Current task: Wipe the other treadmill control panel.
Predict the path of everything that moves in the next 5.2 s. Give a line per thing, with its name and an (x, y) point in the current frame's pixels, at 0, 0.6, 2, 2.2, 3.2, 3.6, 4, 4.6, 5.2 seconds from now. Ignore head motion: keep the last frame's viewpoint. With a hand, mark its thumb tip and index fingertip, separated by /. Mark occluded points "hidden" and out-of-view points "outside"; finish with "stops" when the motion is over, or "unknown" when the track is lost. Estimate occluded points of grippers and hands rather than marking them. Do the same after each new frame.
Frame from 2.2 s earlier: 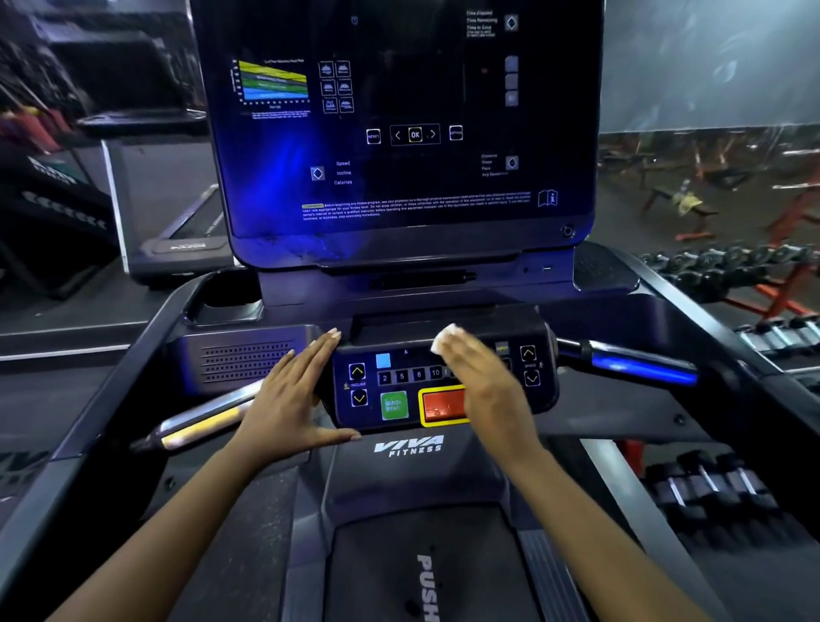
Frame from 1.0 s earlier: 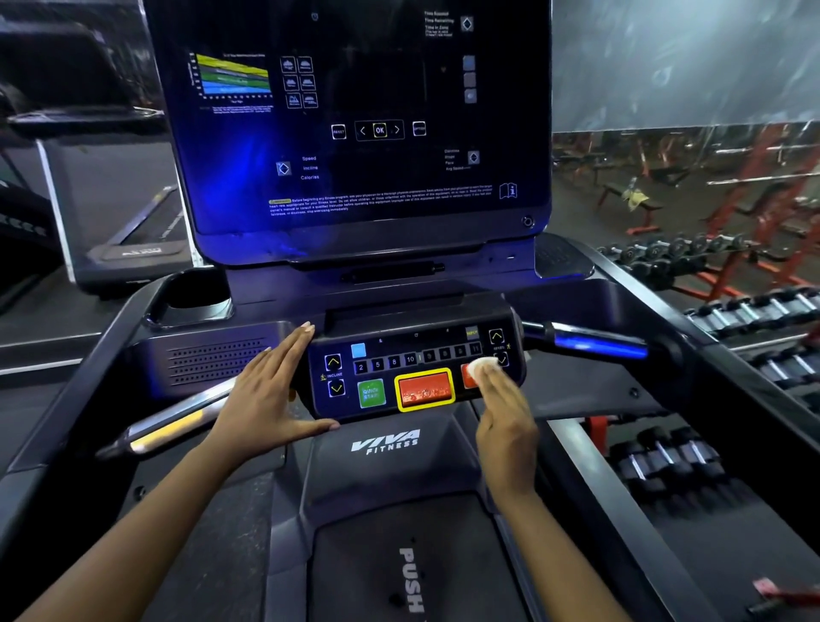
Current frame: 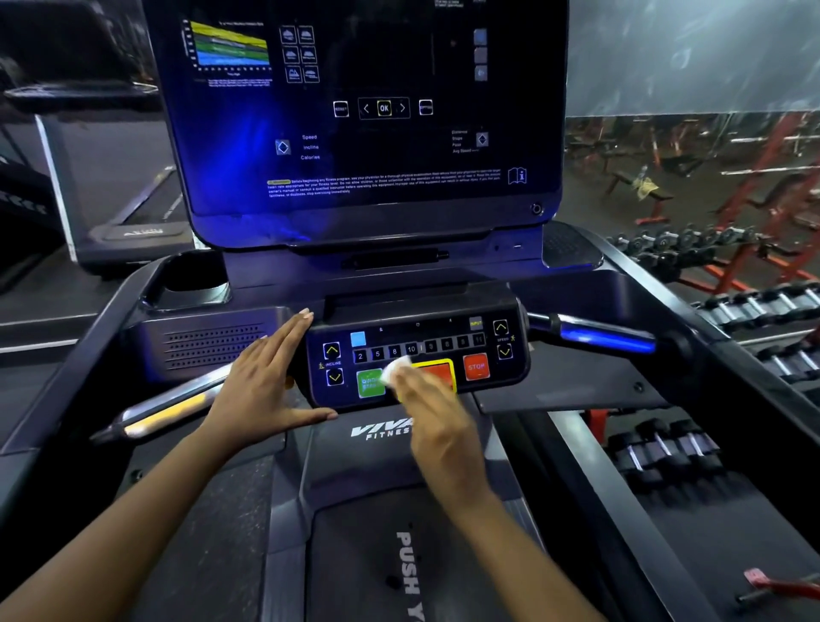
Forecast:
folded white wet wipe: (395, 371) (328, 337) (373, 326) (343, 339) (496, 340) (477, 311) (356, 389) (375, 341) (340, 306)
left hand: (341, 411)/(310, 315) (339, 411)/(308, 317) (347, 412)/(314, 305) (350, 411)/(317, 309) (353, 404)/(318, 311) (356, 403)/(318, 313) (354, 402)/(317, 310) (349, 376)/(313, 300) (347, 325)/(322, 305)
right hand: (425, 403)/(399, 368) (354, 365)/(329, 343) (392, 355)/(368, 331) (373, 376)/(344, 349) (505, 378)/(500, 344) (489, 341)/(482, 314) (380, 418)/(353, 393) (408, 358)/(383, 338) (374, 301)/(341, 306)

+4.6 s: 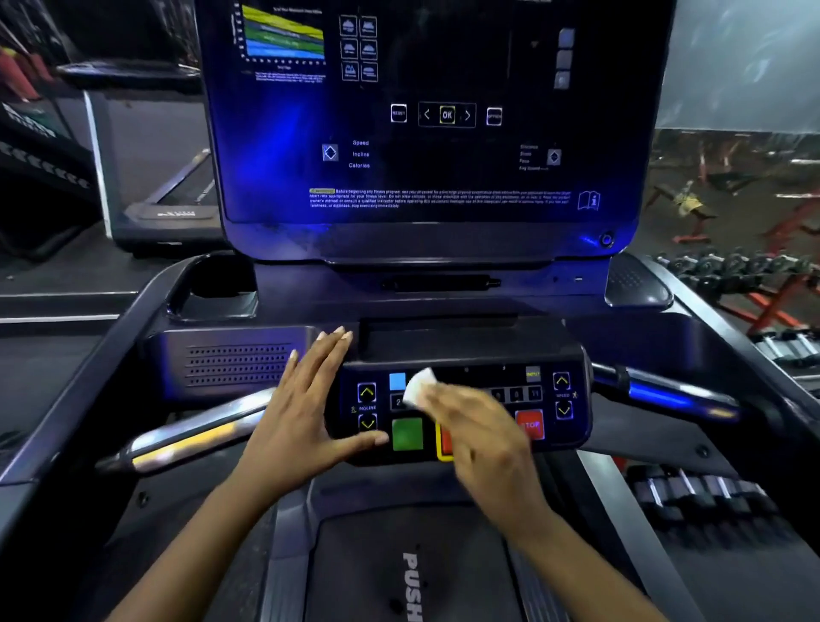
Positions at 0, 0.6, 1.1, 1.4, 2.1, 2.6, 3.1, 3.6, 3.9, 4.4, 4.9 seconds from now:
folded white wet wipe: (419, 387) (375, 328) (468, 325) (498, 326) (502, 319) (439, 325) (370, 344) (368, 339) (375, 336) (501, 331) (430, 347)
left hand: (388, 429)/(351, 330) (387, 363)/(358, 331) (394, 378)/(373, 334) (389, 374)/(371, 334) (387, 372)/(369, 335) (390, 373)/(365, 325) (390, 369)/(353, 319) (390, 370)/(356, 323) (391, 373)/(365, 329) (404, 389)/(383, 335) (398, 380)/(381, 335)
right hand: (456, 412)/(429, 384) (413, 326)/(376, 329) (505, 324)/(470, 326) (512, 324)/(491, 325) (511, 316)/(488, 313) (454, 324)/(429, 318) (401, 344)/(364, 343) (396, 336)/(365, 338) (416, 333)/(377, 333) (516, 330)/(495, 329) (463, 346)/(419, 338)

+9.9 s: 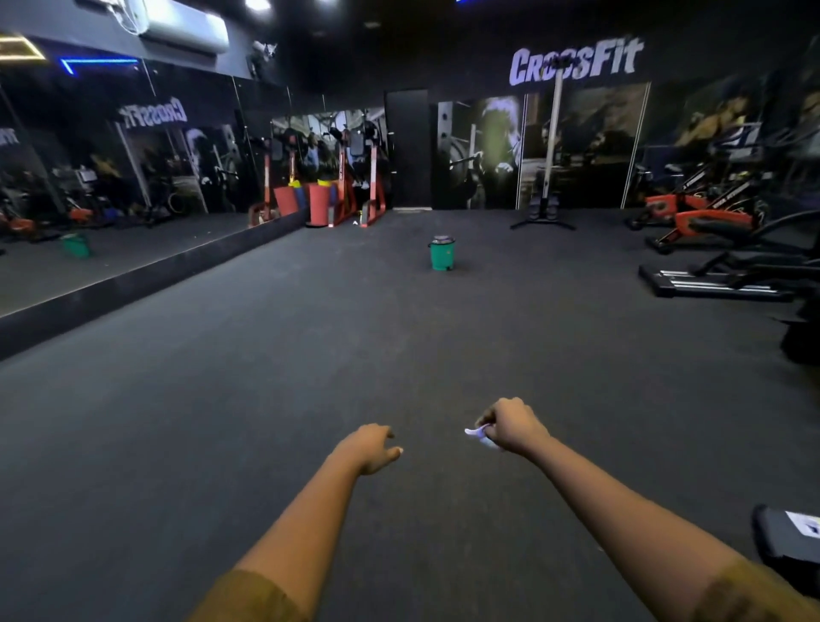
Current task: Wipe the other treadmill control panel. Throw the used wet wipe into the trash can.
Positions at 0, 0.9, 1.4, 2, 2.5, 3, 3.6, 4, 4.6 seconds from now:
folded white wet wipe: (482, 436) (447, 257) (438, 237) (448, 215) (452, 206) stops
left hand: (400, 441)/(389, 427) (419, 267)/(414, 266) (417, 240)/(414, 241) (432, 216)/(430, 217) (438, 206)/(437, 207) (441, 205)/(440, 206) (443, 201)/(441, 203) (443, 203)/(441, 206) (442, 208)/(439, 210)
right hand: (473, 425)/(472, 425) (446, 259)/(447, 260) (439, 234)/(438, 236) (448, 213)/(448, 214) (454, 205)/(452, 206) stops

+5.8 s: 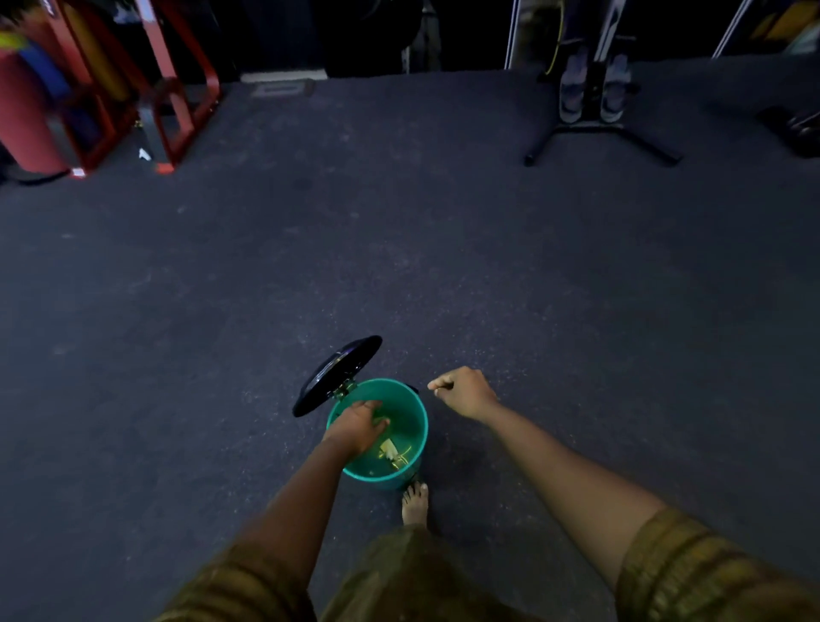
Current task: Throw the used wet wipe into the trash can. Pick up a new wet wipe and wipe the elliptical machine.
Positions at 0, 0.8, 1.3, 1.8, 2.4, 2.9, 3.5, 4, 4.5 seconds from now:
left hand: (389, 419)/(379, 398) (567, 366)/(563, 348) outside outside unknown
right hand: (442, 389)/(434, 386) (657, 390)/(648, 390) outside unknown

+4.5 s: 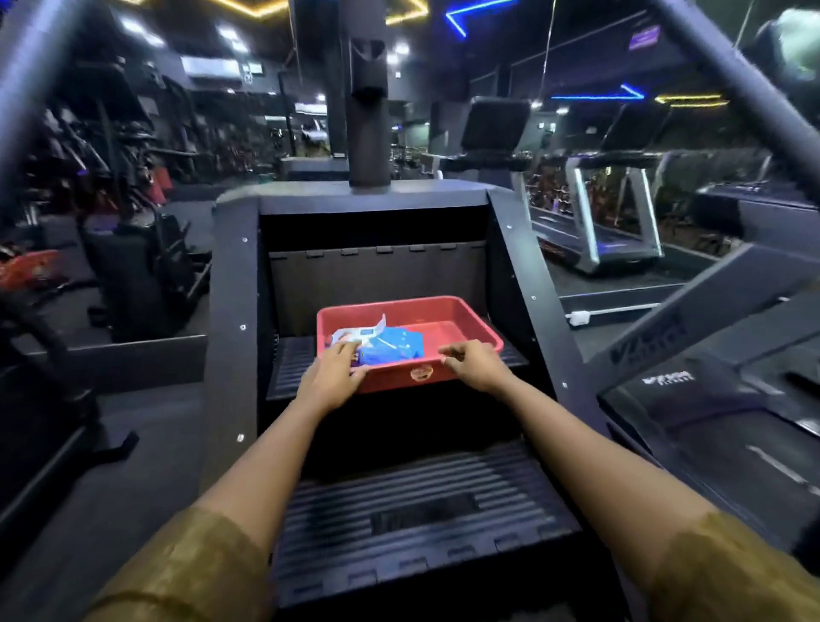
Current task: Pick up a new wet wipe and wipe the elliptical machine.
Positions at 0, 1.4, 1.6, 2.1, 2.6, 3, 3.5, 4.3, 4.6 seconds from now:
long white wet wipe: hidden hidden hidden (379, 330) (382, 326) (391, 316) (416, 311) (425, 373) (435, 494)
left hand: (365, 366)/(357, 339) (367, 347)/(364, 330) (368, 347)/(365, 330) (366, 345)/(365, 328) (366, 345)/(366, 328) (365, 345)/(365, 328) (378, 338)/(376, 316) (389, 368)/(387, 354) (373, 501)/(370, 474)
right hand: (446, 363)/(441, 357) (385, 332)/(386, 340) (381, 334)/(388, 336) (382, 332)/(384, 335) (380, 323)/(384, 326) (397, 310)/(394, 309) (427, 311)/(418, 304) (417, 365)/(417, 362) (425, 477)/(420, 475)

